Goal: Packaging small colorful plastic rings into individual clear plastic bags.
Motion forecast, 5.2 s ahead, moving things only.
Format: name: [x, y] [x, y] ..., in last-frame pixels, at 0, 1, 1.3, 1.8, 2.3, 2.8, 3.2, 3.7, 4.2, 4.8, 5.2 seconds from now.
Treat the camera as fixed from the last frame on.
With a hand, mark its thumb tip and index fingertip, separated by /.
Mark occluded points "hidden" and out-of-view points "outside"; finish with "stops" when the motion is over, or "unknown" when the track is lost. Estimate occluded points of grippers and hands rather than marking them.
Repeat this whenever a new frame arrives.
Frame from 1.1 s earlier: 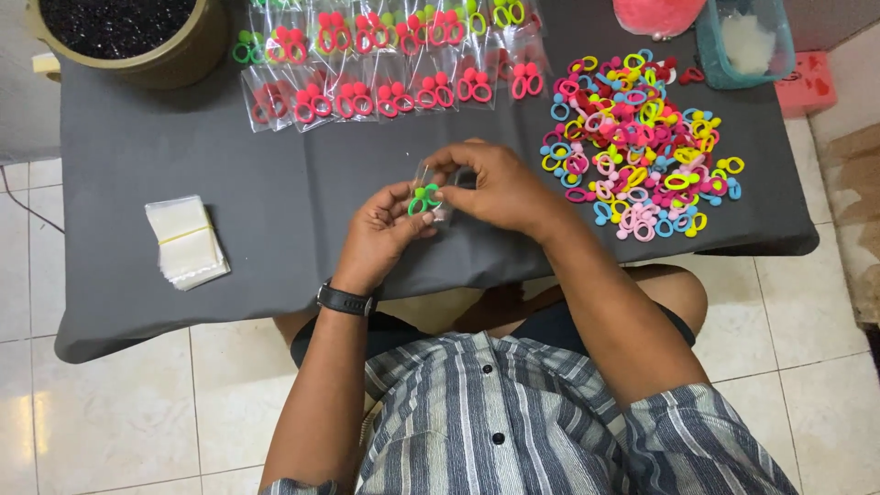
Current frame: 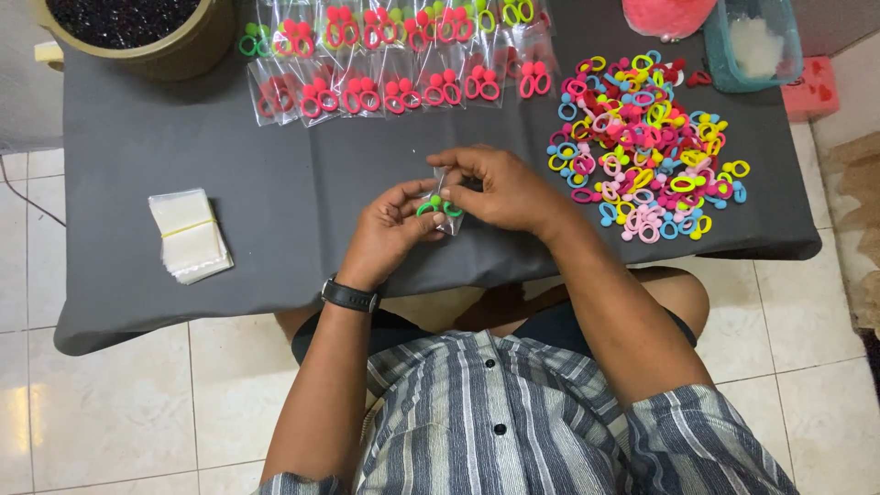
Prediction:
clear bag with green rings: [439, 205] [440, 205] [438, 207] [433, 203] [446, 153] outside outside stops
left hand: [441, 217]/[433, 179] [439, 218]/[431, 178] [443, 223]/[432, 178] [437, 217]/[425, 178] [428, 206]/[412, 169] [409, 203]/[415, 189] [409, 191]/[413, 179] [408, 193]/[412, 181] [412, 201]/[413, 181] [421, 219]/[427, 199] [400, 235]/[412, 218]
right hand: [447, 195]/[430, 164] [454, 197]/[439, 154] [450, 187]/[431, 148] [455, 179]/[448, 137] [469, 144]/[467, 135] outside outside outside [438, 214]/[432, 183] [446, 211]/[446, 190] [447, 208]/[445, 192]

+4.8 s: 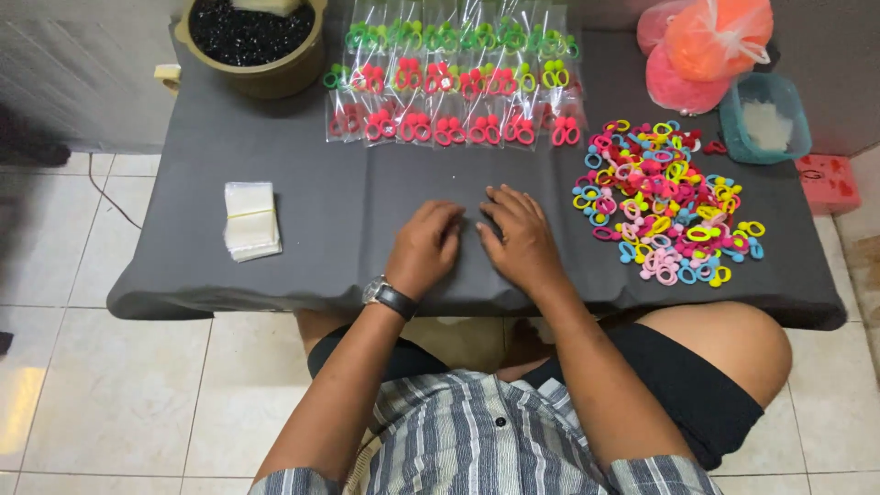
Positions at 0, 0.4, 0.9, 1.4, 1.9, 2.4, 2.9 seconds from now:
left hand: [457, 228]/[465, 210] [435, 243]/[448, 230] [268, 232]/[258, 229] [267, 194]/[254, 181] [252, 17]/[259, 6] [259, 15]/[264, 10] [264, 4]/outside
right hand: [479, 227]/[481, 209] [481, 224]/[480, 211] [480, 225]/[480, 213] [483, 226]/[481, 213] [490, 219]/[483, 211] [489, 212]/[482, 206] [489, 211]/[482, 205]

